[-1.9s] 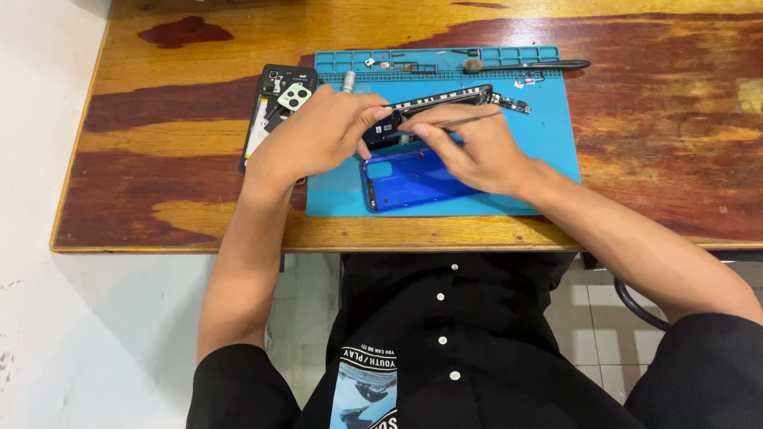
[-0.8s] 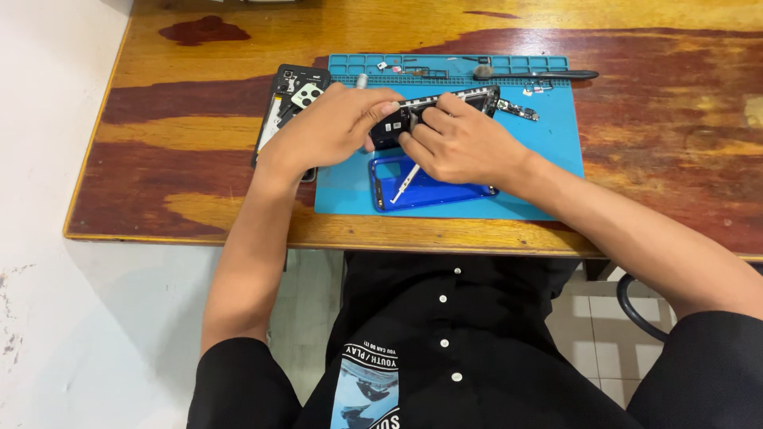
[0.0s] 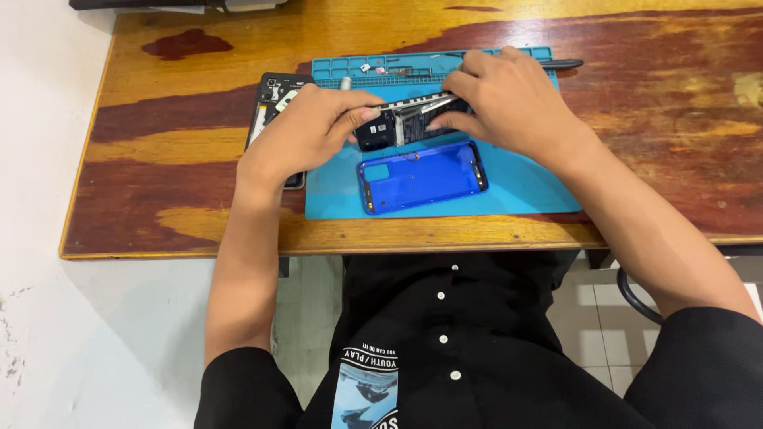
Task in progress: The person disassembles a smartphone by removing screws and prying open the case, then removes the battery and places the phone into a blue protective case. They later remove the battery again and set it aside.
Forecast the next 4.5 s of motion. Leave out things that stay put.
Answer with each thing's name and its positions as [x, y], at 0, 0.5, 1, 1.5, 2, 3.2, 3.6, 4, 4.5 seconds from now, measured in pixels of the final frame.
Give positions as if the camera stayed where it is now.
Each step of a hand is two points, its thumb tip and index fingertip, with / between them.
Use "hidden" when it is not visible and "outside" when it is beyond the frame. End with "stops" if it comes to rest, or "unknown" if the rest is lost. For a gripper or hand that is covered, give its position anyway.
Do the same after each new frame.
black phone battery: [427, 123] [434, 113] stops
thin silver-white flex strip: [436, 105] [412, 194] [410, 196] [404, 206] [392, 194] hidden hidden [554, 119] [554, 119]
small narrow circuit board: [503, 104] [503, 104] [503, 104] [503, 104] [503, 104] [503, 104] [503, 105] [529, 67] [426, 180]
right hand: [436, 123]/[450, 90] [388, 195]/[378, 168] [386, 181]/[379, 160] [387, 177]/[382, 158] [381, 181]/[378, 159] [509, 120]/[540, 107] [508, 115]/[517, 100] [536, 87]/[543, 82] [450, 191]/[458, 183]

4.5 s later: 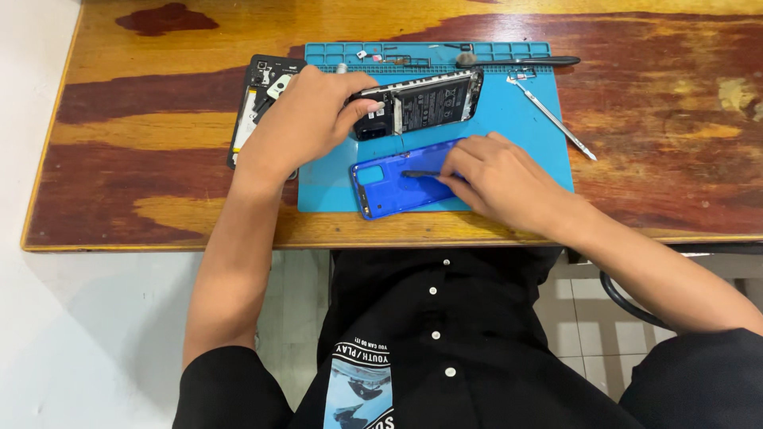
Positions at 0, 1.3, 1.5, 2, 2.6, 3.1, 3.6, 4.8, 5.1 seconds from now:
black opened phone body: [416, 104] [408, 107] [406, 109] [399, 116] [407, 122] [414, 116] [415, 111] [404, 109] [404, 109]
black phone battery: [430, 105] [425, 108] [423, 110] [417, 117] [432, 156] [432, 156] [434, 156] [505, 106] [463, 131]
small narrow circuit board: [423, 174] [529, 70] [505, 87] [495, 97] stops
silver precision screwdriver: [341, 68] [341, 68] [341, 68] [341, 68] [340, 78] outside [456, 163] [527, 78] [488, 145]
left hand: [378, 106]/[377, 90] [372, 107]/[370, 92] [366, 110]/[365, 95] [360, 124]/[358, 108] [369, 138]/[369, 124] [376, 129]/[370, 116] [382, 120]/[374, 109] [369, 113]/[363, 96] [369, 113]/[365, 97]
right hand: [443, 185]/[451, 178] [535, 67]/[543, 62] [509, 79]/[511, 77] [501, 42]/[504, 35] [337, 111]/[299, 97] [388, 21]/[395, 2] [450, 187]/[446, 126] [529, 96]/[470, 114] [470, 166]/[474, 107]

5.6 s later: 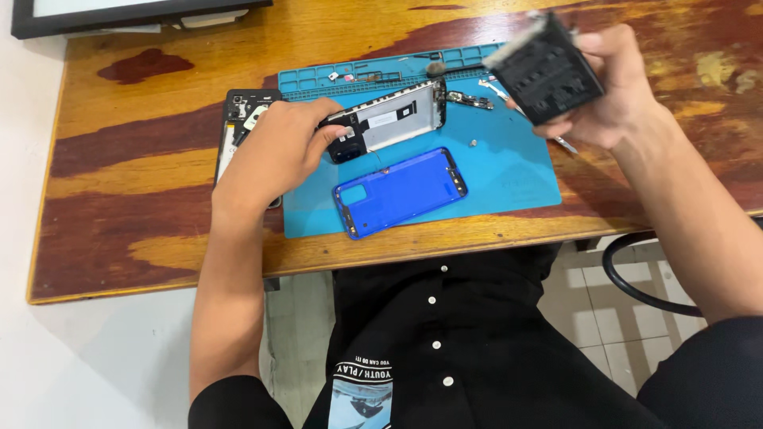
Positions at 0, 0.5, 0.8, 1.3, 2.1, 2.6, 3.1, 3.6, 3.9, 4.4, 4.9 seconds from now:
black opened phone body: [384, 120] [383, 120] [382, 120] [383, 118] [393, 113] [395, 111] [401, 113] [408, 109] [408, 110] [405, 110] [398, 115]
black phone battery: [545, 72] [546, 147] [541, 151] [538, 157] stops
silver precision screwdriver: [536, 17] [544, 93] [548, 103] [549, 96] [374, 156] [371, 157] [371, 161] [378, 159] [375, 161] [373, 158] [406, 129]
left hand: [345, 128]/[341, 115] [343, 126]/[338, 115] [343, 122]/[334, 110] [340, 118]/[329, 109] [355, 113]/[345, 105] [357, 112]/[346, 106] [363, 112]/[354, 103] [370, 110]/[360, 98] [369, 110]/[360, 96] [368, 110]/[358, 100] [368, 116]/[361, 99]
right hand: [578, 47]/[525, 73] [528, 128]/[522, 131] [521, 135]/[552, 130] [524, 121]/[560, 100] [383, 169]/[391, 151] [378, 177]/[401, 167] [377, 182]/[380, 167] [384, 171]/[384, 126] [375, 180]/[379, 134] [393, 173]/[386, 145] [413, 144]/[416, 104]

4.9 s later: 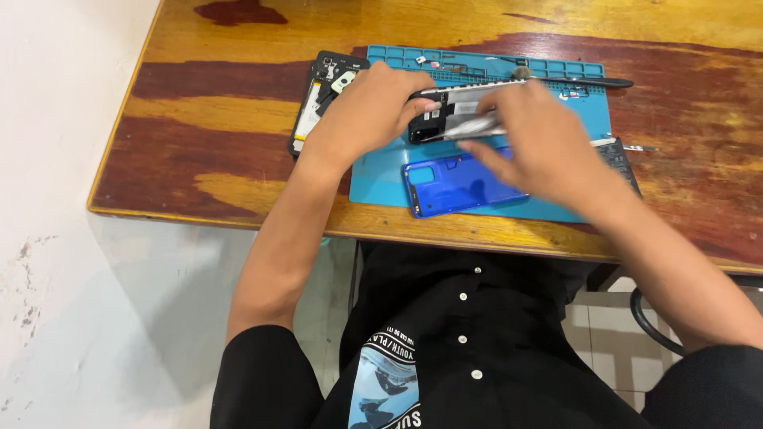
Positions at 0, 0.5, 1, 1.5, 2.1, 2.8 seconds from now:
black opened phone body: [465, 112] [459, 135] [452, 143] [437, 117] [433, 109] [451, 116]
silver precision screwdriver: [470, 127] [502, 140] [489, 147] [472, 110] [462, 98] [464, 102]
left hand: [436, 107]/[432, 90] [405, 144]/[396, 125] [392, 180]/[386, 142] [392, 150]/[388, 146] [534, 157]/[534, 154] [454, 114]/[460, 102]
right hand: [473, 143]/[487, 104] [515, 144]/[514, 125] [502, 148]/[508, 130] [478, 120]/[485, 100] [461, 115]/[462, 95] [464, 115]/[464, 97]

